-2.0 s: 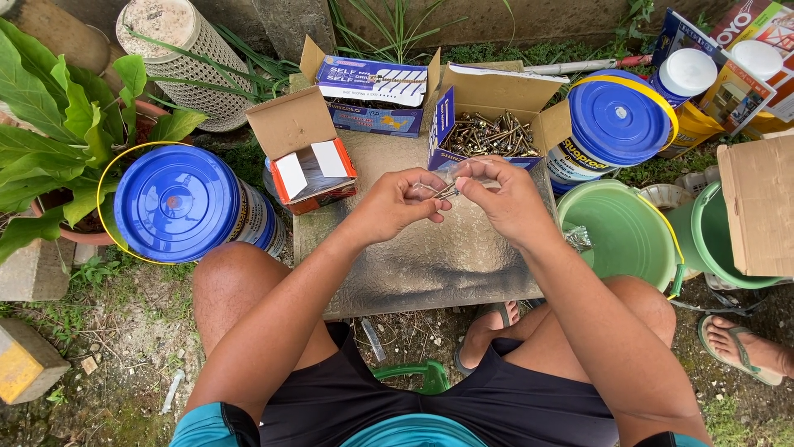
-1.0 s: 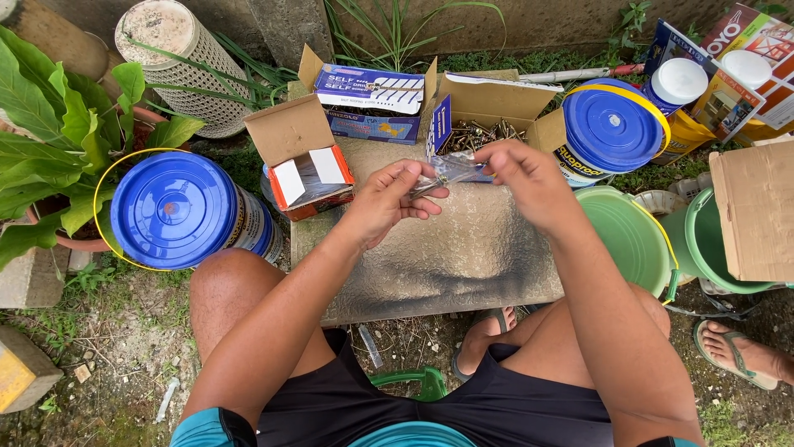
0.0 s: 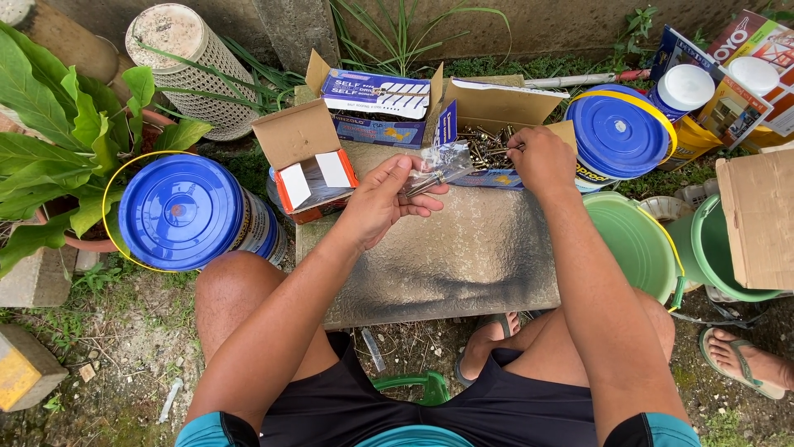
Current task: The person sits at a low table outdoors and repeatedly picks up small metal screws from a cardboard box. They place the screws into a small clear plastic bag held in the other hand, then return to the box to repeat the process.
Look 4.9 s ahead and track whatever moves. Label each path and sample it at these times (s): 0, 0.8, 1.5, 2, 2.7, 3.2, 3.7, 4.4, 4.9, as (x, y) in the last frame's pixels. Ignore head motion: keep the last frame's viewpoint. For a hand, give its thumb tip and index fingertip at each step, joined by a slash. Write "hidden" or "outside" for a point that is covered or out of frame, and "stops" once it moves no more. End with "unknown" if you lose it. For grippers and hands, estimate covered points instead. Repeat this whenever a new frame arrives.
small clear plastic bag: (440, 168) (439, 163) (446, 172) (447, 180) (452, 179) (444, 184) (448, 189) stops
metal screws: (509, 149) (510, 145) (498, 165) (477, 174) (472, 178) hidden hidden hidden hidden
left hand: (404, 158)/(422, 168) (420, 170)/(426, 165) (427, 180)/(432, 177) (434, 186)/(441, 183) (429, 183)/(436, 182) (439, 190)/(443, 186) (442, 191)/(446, 189) (434, 183)/(442, 184) (433, 182)/(441, 182)
right hand: (511, 154)/(512, 148) (512, 133)/(502, 120) (519, 165)/(510, 150) (491, 177)/(490, 163) (491, 178)/(490, 165) (464, 184)/(474, 172) (461, 187)/(470, 152) (469, 183)/(468, 171) (463, 192)/(456, 178)

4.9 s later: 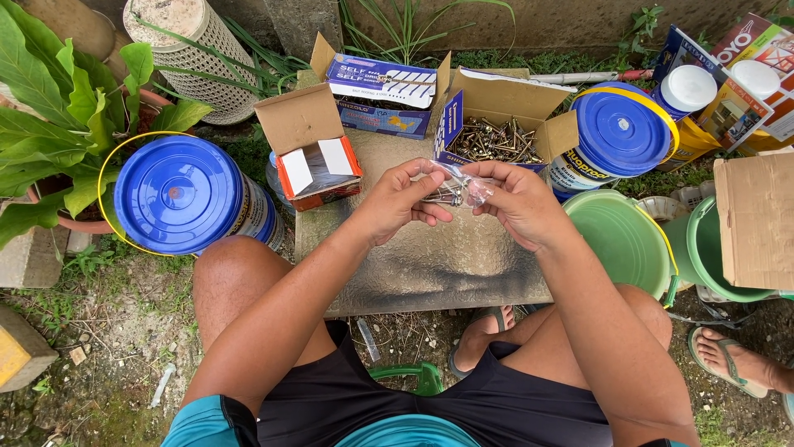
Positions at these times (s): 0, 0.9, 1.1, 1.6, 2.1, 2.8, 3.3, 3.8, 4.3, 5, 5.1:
small clear plastic bag: (455, 186) (442, 167) (440, 166) (439, 168) (439, 165) (436, 163) (438, 162) (446, 171) (444, 173) (446, 179) (448, 178)
metal screws: hidden hidden hidden hidden hidden (523, 128) (507, 157) (464, 172) (458, 174) hidden hidden
left hand: (441, 175)/(448, 175) (416, 153)/(430, 155) (414, 153)/(428, 154) (416, 154)/(430, 156) (414, 153)/(426, 156) (411, 150)/(423, 153) (413, 150)/(423, 153) (422, 157)/(436, 160) (425, 159)/(438, 163) (431, 165)/(444, 170) (430, 163)/(444, 167)
right hand: (471, 186)/(464, 172) (518, 141)/(516, 135) (504, 150)/(509, 140) (498, 141)/(515, 143) (532, 162)/(529, 162) (514, 145)/(515, 138) (512, 158)/(511, 139) (471, 175)/(480, 161) (466, 180)/(468, 170) (461, 182)/(461, 179) (464, 182)/(463, 181)

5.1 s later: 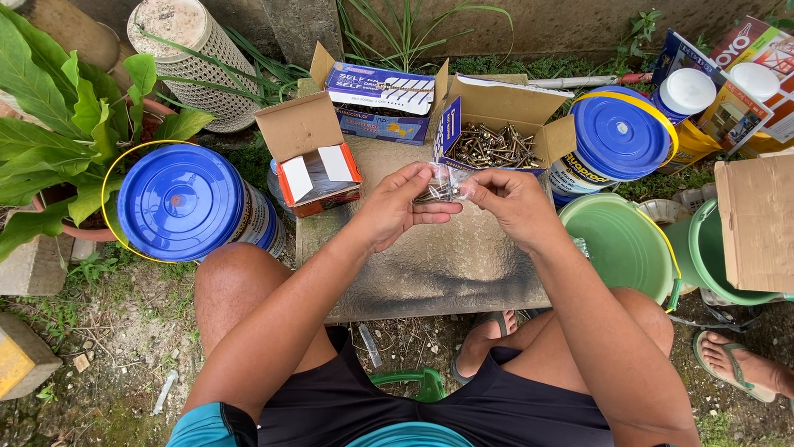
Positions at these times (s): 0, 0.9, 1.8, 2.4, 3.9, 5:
small clear plastic bag: (447, 184) (427, 170) (423, 170) (437, 182) (442, 201) (449, 200)
metal screws: hidden hidden (505, 147) (464, 178) hidden hidden
left hand: (428, 170)/(443, 174) (409, 159)/(418, 156) (402, 156)/(413, 153) (413, 166)/(430, 165) (429, 178)/(449, 181) (451, 214)/(453, 172)
right hand: (462, 188)/(462, 186) (484, 155)/(485, 147) (505, 146)/(501, 130) (477, 186)/(481, 169) (462, 201)/(451, 183) (470, 202)/(465, 191)

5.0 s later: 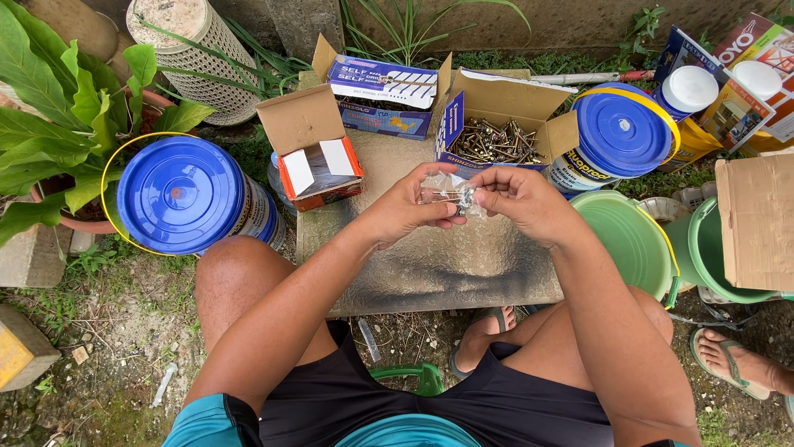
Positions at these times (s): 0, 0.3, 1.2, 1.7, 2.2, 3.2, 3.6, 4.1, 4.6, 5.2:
small clear plastic bag: (452, 196) (453, 194) (457, 198) (467, 195) (459, 185) (449, 195) (453, 209) (453, 195) (481, 191) (636, 216)
left hand: (453, 211)/(456, 168) (453, 210)/(456, 176) (459, 210)/(460, 181) (459, 211)/(463, 187) (457, 199)/(456, 184) (438, 176)/(443, 173) (446, 199)/(448, 185) (444, 193)/(451, 189) (471, 204)/(473, 183) (443, 169)/(447, 164)
right hand: (473, 198)/(467, 188) (473, 207)/(468, 186) (475, 192)/(469, 192) (488, 186)/(480, 153) (488, 178)/(468, 169) (466, 180)/(461, 177) (465, 187)/(458, 185) (469, 198)/(463, 189) (492, 201)/(490, 202) (638, 219)/(640, 205)

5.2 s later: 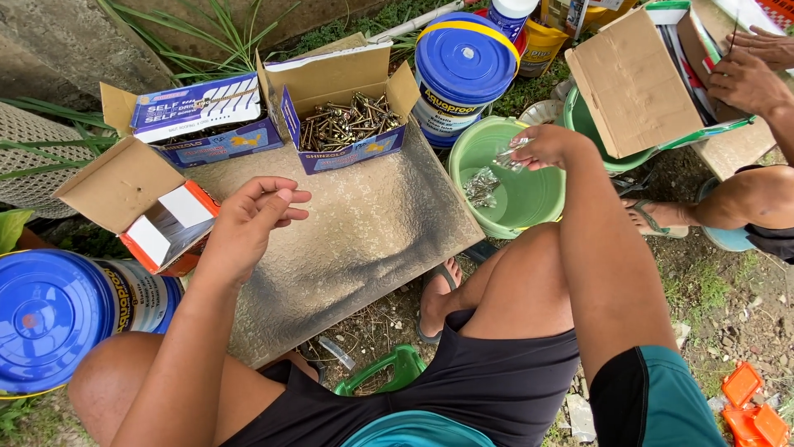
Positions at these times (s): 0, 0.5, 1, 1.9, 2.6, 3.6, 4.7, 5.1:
small clear plastic bag: (512, 155) (493, 196) hidden hidden hidden hidden hidden hidden
small clear plastic bag: hidden hidden hidden hidden (167, 175) (270, 203) (266, 192) (271, 193)
left hand: (286, 192)/(293, 183) (293, 187)/(297, 179) (162, 205)/(164, 209) (161, 211)/(166, 214) (163, 175)/(152, 167) (262, 188)/(260, 180) (251, 182)/(276, 185) (255, 186)/(275, 186)
right hand: (514, 158)/(514, 143) (512, 138)/(522, 131) (346, 169)/(348, 146) (334, 165)/(346, 145) (338, 162)/(349, 148) (328, 159)/(339, 146) (331, 164)/(339, 149) (353, 157)/(348, 151)

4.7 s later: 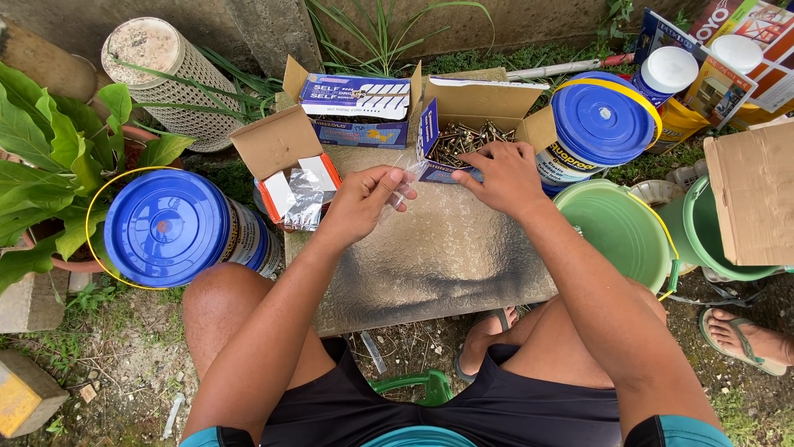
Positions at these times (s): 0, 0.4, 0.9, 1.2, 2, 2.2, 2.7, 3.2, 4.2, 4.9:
small clear plastic bag: (406, 184) (409, 185) (421, 201) (426, 205) (426, 222) (421, 212) (408, 205) (408, 204) (413, 201) (417, 202)
metal screws: hidden hidden (457, 178) (458, 178) (437, 196) (423, 209) (405, 213) (402, 219) (405, 214) (412, 214)
long metal screw: hidden hidden hidden hidden hidden hidden hidden hidden (452, 170) (440, 182)
left hand: (398, 171)/(414, 179) (399, 175)/(413, 180) (418, 188)/(426, 183) (423, 195)/(428, 188) (434, 205)/(431, 198) (427, 196)/(421, 191) (414, 191)/(408, 188) (413, 185)/(413, 184) (412, 183)/(415, 183) (416, 191)/(418, 192)
right hand: (454, 172)/(461, 159) (473, 170)/(468, 164) (475, 174)/(464, 167) (474, 177)/(460, 171) (447, 199)/(438, 183) (445, 200)/(440, 183) (473, 157)/(472, 148) (463, 169)/(464, 159) (474, 156)/(468, 149) (458, 177)/(451, 165)

